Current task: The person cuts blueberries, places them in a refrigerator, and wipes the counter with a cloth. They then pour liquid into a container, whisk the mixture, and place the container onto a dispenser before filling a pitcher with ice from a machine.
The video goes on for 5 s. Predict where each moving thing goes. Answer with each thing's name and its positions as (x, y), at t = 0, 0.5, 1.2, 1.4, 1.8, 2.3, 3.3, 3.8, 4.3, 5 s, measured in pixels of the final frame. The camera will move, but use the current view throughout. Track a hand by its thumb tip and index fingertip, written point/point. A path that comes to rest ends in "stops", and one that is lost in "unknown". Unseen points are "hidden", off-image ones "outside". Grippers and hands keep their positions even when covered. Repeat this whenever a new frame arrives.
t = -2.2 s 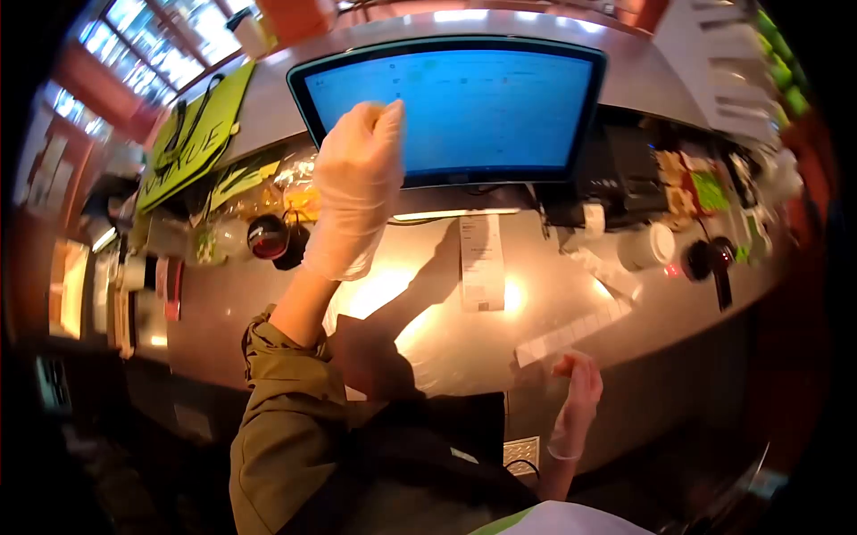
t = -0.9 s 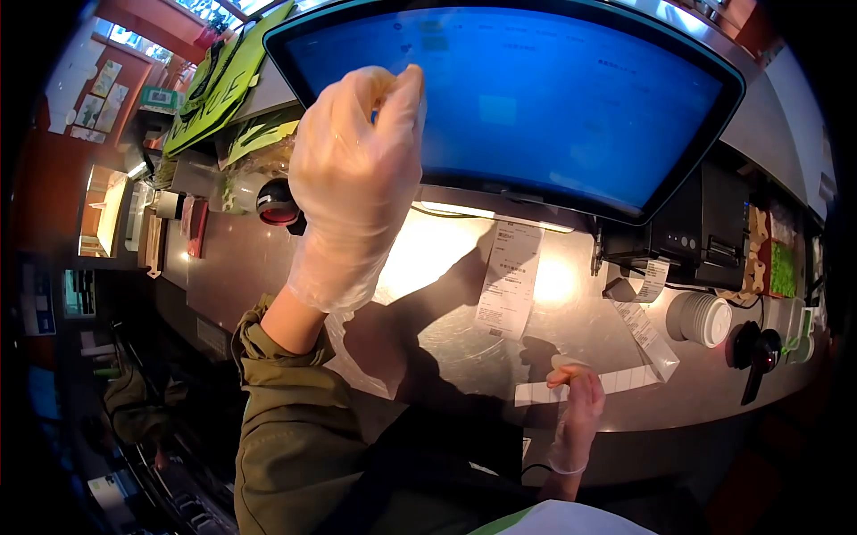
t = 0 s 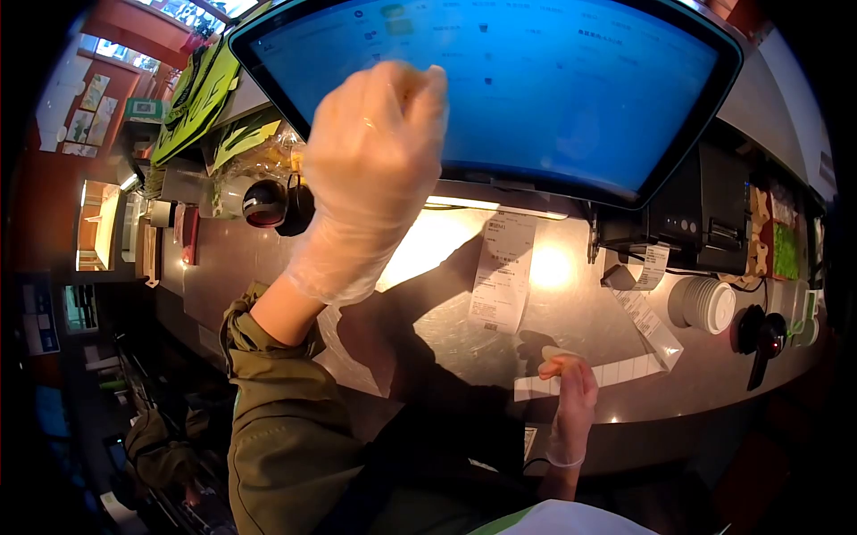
left hand: (422, 91)/(428, 78) (449, 91)/(460, 80) (575, 116)/(584, 117) (589, 187)/(608, 178) (593, 197)/(596, 199) (596, 217)/(615, 207) (601, 240)/(633, 228) (695, 384)/(711, 380) unknown
right hand: (566, 365)/(552, 358) (568, 364)/(551, 362) (596, 367)/(582, 362) (605, 366)/(593, 357) (607, 370)/(594, 362) (605, 379)/(593, 372) (630, 398)/(616, 392) (659, 508)/(659, 495) unknown

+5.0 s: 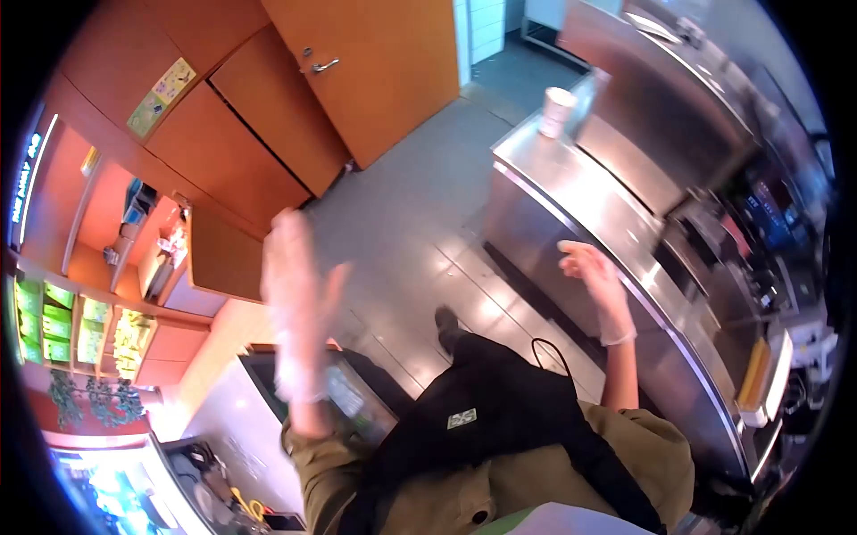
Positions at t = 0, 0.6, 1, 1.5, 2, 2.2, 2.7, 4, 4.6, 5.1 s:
translucent plastic pitcher: hidden (668, 18) (668, 18) (668, 18) (668, 18) (668, 18) (668, 16) outside outside outside
left hand: (335, 265)/(293, 215) (425, 16)/(426, 1) outside outside outside outside outside outside outside outside
right hand: (577, 252)/(564, 247) (421, 14)/(422, 9) outside outside outside outside (670, 14)/(668, 18) outside outside outside

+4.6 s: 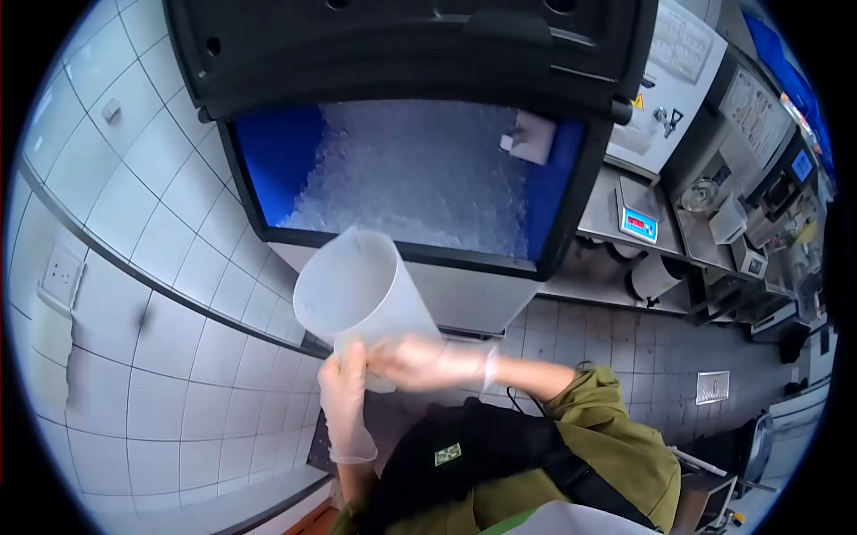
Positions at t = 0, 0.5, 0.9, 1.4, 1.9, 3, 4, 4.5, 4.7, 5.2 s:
translucent plastic pitcher: (366, 305) (301, 368) (313, 352) (319, 287) (319, 205) (277, 224) (281, 200) (283, 204) (285, 210) (285, 214)
white plastic ice scoop: (530, 138) (540, 138) (472, 201) (440, 182) (421, 159) (346, 209) (343, 168) (394, 176) (377, 175) (333, 178)
left hand: (352, 342)/(363, 354) (299, 376)/(307, 392) (309, 362)/(314, 378) (308, 312)/(309, 326) (302, 202)/(295, 211) (253, 228)/(253, 239) (258, 189)/(257, 198) (254, 204)/(253, 213) (255, 212)/(253, 220) (267, 203)/(266, 211)
right hand: (380, 354)/(375, 351) (522, 143)/(518, 144) (478, 215)/(487, 227) (444, 199)/(452, 210) (463, 170)/(463, 180) (359, 209)/(375, 210) (390, 156)/(391, 139) (407, 189)/(424, 187) (388, 184)/(402, 186) (374, 165)/(383, 149)

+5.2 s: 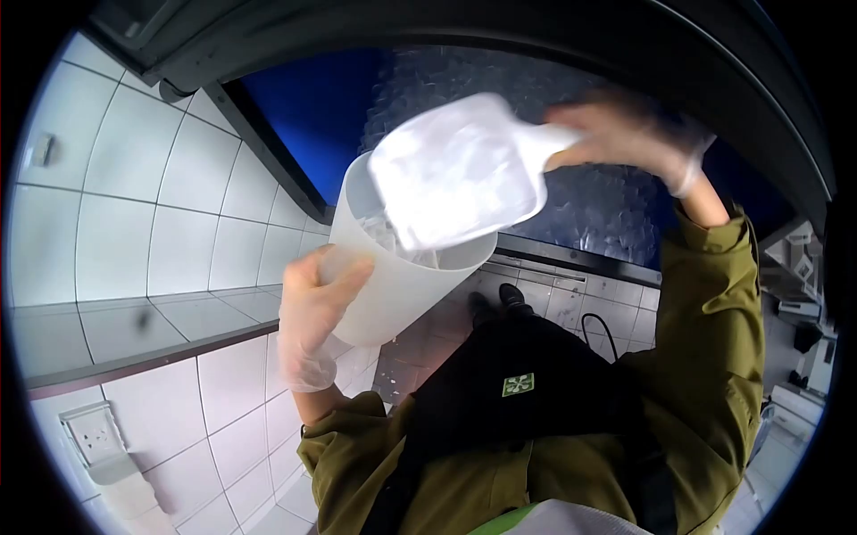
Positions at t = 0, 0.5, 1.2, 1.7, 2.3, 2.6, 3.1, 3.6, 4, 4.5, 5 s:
translucent plastic pitcher: (398, 262) (396, 244) (393, 229) (380, 250) (336, 257) (341, 240) (362, 248) (347, 243) (351, 235) (352, 238) (349, 258)
white plastic ice scoop: (462, 171) (565, 143) (491, 118) (441, 173) (403, 149) (413, 122) (412, 149) (490, 159) (470, 145) (493, 142) (410, 187)
left hand: (366, 260)/(362, 264) (340, 267)/(336, 265) (333, 253)/(331, 248) (321, 289)/(315, 290) (314, 313)/(304, 308) (308, 302)/(301, 299) (321, 296)/(314, 295) (314, 303)/(306, 299) (311, 302)/(307, 301) (314, 300)/(309, 300) (324, 302)/(317, 304)
right hand: (550, 172)/(546, 128) (594, 158)/(606, 149) (543, 148)/(549, 138) (529, 148)/(529, 119) (438, 164)/(448, 153) (466, 150)/(475, 135) (522, 119)/(504, 95) (523, 179)/(536, 171) (506, 166)/(516, 160) (562, 152)/(560, 135) (490, 170)/(487, 138)

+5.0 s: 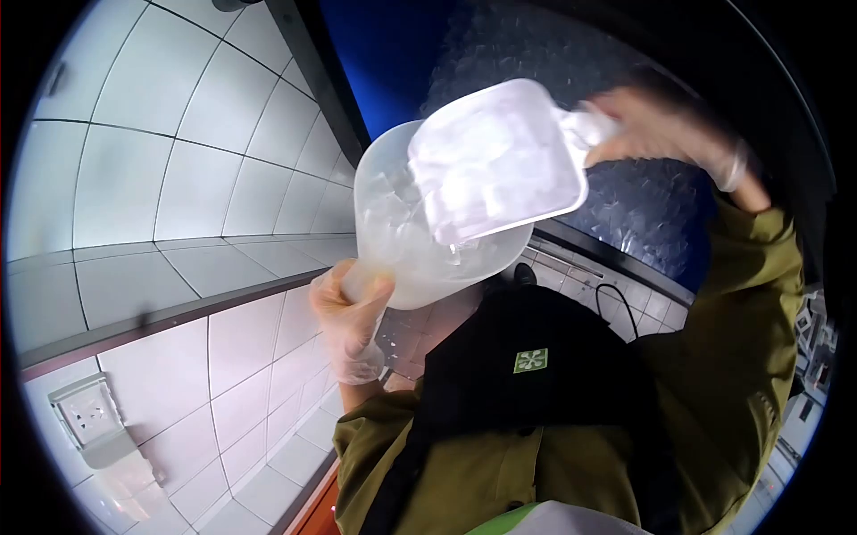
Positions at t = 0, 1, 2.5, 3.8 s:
translucent plastic pitcher: (426, 227) (381, 281) (441, 277) (380, 426)
white plastic ice scoop: (499, 160) (597, 156) (502, 157) (507, 105)
left hand: (389, 274)/(379, 275) (373, 382)/(363, 371) (431, 344)/(426, 345) (425, 532)/(414, 510)
right hand: (592, 165)/(589, 130) (621, 173)/(638, 165) (612, 132)/(600, 99) (544, 135)/(551, 131)

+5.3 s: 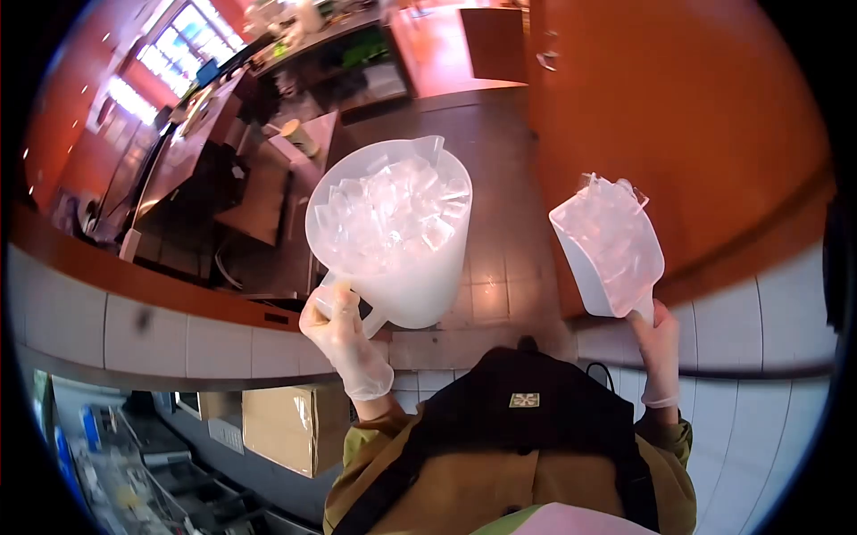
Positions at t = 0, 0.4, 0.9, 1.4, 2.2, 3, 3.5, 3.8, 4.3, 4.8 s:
translucent plastic pitcher: (392, 234) (340, 73) (303, 29) (242, 55) (184, 99) (143, 153) (124, 190) (121, 203) (120, 217) (124, 231)
white plastic ice scoop: (609, 249) (478, 63) (371, 21) (283, 44) (210, 88) (156, 143) (128, 200) (126, 228) stops
left hand: (345, 277)/(347, 310) (319, 93)/(320, 108) (293, 38)/(296, 42) (241, 59)/(243, 61) (183, 103)/(183, 104) (143, 155)/(144, 155) (125, 185)/(127, 184) (121, 197)/(123, 195) (118, 216)/(120, 217) (122, 237)/(123, 239)
right hand: (628, 311)/(633, 307) (502, 79)/(510, 85) (388, 18)/(392, 18) (296, 36)/(299, 37) (215, 82)/(218, 82) (160, 137)/(161, 137) (131, 192)/(132, 193) (127, 223)/(128, 225) (122, 230)/(124, 232) (123, 224)/(125, 224)

